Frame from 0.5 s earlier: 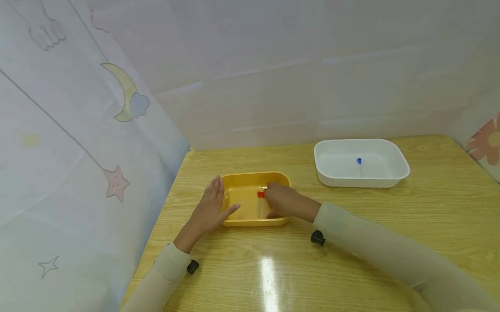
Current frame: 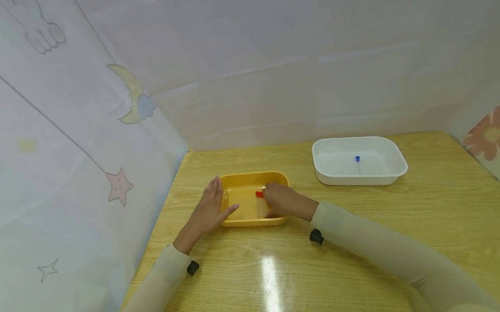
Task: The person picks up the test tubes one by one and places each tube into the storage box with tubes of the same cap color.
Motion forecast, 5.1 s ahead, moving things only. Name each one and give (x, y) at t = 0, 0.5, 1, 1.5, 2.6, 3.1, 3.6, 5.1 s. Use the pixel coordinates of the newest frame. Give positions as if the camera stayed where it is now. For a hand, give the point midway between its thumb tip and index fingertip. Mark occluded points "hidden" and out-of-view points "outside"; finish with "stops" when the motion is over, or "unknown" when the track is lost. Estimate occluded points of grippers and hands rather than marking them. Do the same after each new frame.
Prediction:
right hand: (271, 212) (268, 208) (265, 203) (262, 195) (273, 189) (287, 185) (302, 180) (341, 169)

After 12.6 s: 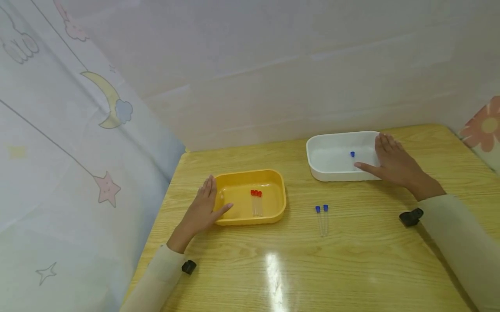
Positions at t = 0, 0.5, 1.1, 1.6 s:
left hand: (227, 192) (237, 190) (264, 194) (283, 197)

